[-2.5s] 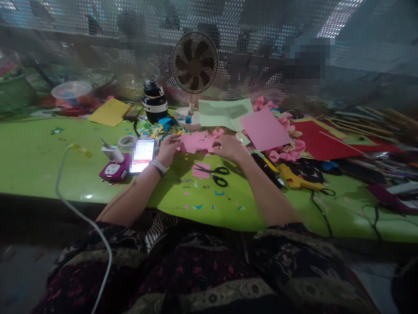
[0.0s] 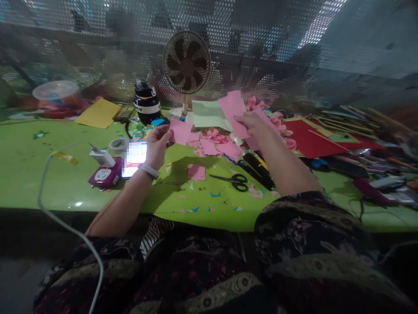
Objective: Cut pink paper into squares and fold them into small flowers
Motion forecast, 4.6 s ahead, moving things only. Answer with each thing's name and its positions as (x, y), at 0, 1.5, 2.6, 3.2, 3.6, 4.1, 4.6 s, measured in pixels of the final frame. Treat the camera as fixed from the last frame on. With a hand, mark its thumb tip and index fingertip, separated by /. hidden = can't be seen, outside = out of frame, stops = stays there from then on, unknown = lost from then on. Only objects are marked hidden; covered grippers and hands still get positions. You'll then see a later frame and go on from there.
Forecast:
small pink paper square: (180, 131) (188, 138) (178, 137) stops
small pink paper rectangle: (210, 147) (210, 147) (207, 148) (200, 151) (200, 149) stops
left hand: (173, 130)/(169, 128) (180, 143)/(177, 140) (185, 147)/(184, 145) (200, 160)/(203, 146) (196, 154)/(197, 139) stops

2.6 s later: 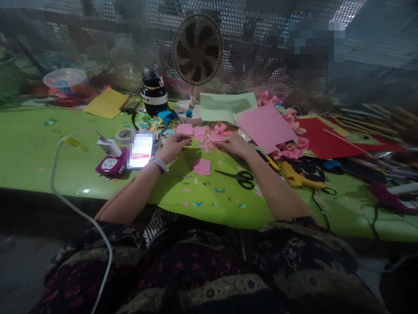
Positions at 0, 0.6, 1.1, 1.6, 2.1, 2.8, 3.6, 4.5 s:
small pink paper rectangle: (214, 142) (207, 145) (207, 142) (208, 140) (208, 140) (208, 143) (205, 144) (218, 144)
left hand: (191, 141)/(190, 139) (206, 154)/(210, 140) (203, 149)/(204, 133) (203, 146)/(202, 129) (203, 147)/(203, 130) (206, 149)/(202, 154) (206, 155)/(202, 157) (189, 138)/(189, 132)
right hand: (216, 144)/(221, 151) (206, 148)/(202, 146) (211, 135)/(214, 139) (218, 130)/(215, 144) (215, 135)/(214, 147) (203, 149)/(210, 153) (206, 156)/(211, 158) (216, 156)/(222, 157)

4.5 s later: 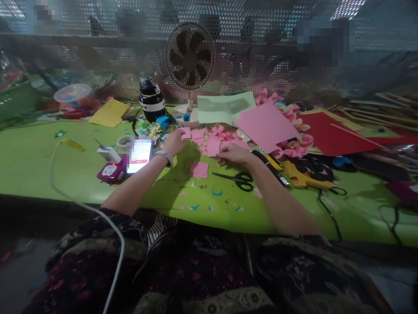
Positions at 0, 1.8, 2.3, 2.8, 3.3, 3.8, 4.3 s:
small pink paper square: (185, 133) (195, 142) hidden hidden hidden hidden hidden
small pink paper rectangle: (212, 147) (204, 143) (200, 140) (200, 143) (199, 144) stops
right hand: (214, 158)/(219, 159) (208, 150)/(200, 140) (206, 142)/(209, 147) (206, 143)/(211, 148) (205, 143)/(211, 148) (205, 143)/(212, 147) (202, 145)/(210, 152)

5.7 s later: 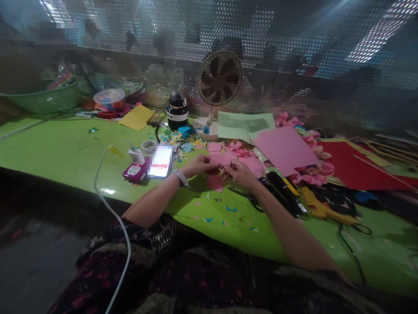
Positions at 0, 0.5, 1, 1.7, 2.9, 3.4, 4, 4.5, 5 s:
left hand: (222, 167)/(219, 168) (222, 166)/(218, 167) (223, 166)/(218, 167) (222, 166)/(218, 167) (221, 164)/(215, 165) (220, 152)/(217, 158) (220, 158)/(212, 163) (225, 164)/(221, 167) (224, 169)/(224, 169)
right hand: (219, 167)/(224, 170) (219, 167)/(226, 170) (219, 167)/(225, 170) (219, 166)/(225, 170) (224, 163)/(229, 169) (219, 161)/(222, 167) (225, 165)/(220, 164) (222, 164)/(221, 164) (224, 161)/(226, 163)

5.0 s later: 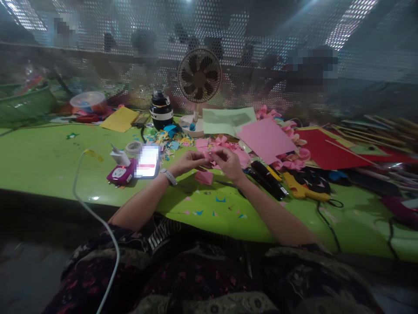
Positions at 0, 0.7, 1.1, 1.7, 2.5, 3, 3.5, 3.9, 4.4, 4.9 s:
black-handled scissors: (236, 188) (236, 188) (236, 188) (236, 188) (236, 188) (236, 188) (236, 188) (238, 188) (240, 187) (225, 159)
left hand: (210, 162)/(211, 163) (212, 160)/(212, 163) (212, 162)/(211, 164) (213, 163)/(209, 165) (213, 164)/(209, 166) (210, 157)/(205, 164) (210, 158)/(207, 160) (208, 154)/(205, 156) (208, 154)/(205, 155) (205, 147)/(199, 151)
right hand: (209, 154)/(212, 157) (210, 153)/(213, 155) (209, 154)/(213, 159) (206, 156)/(212, 165) (209, 153)/(215, 163) (208, 154)/(214, 164) (215, 150)/(221, 158) (247, 186)/(247, 186) (252, 194)/(249, 190) (225, 166)/(232, 163)

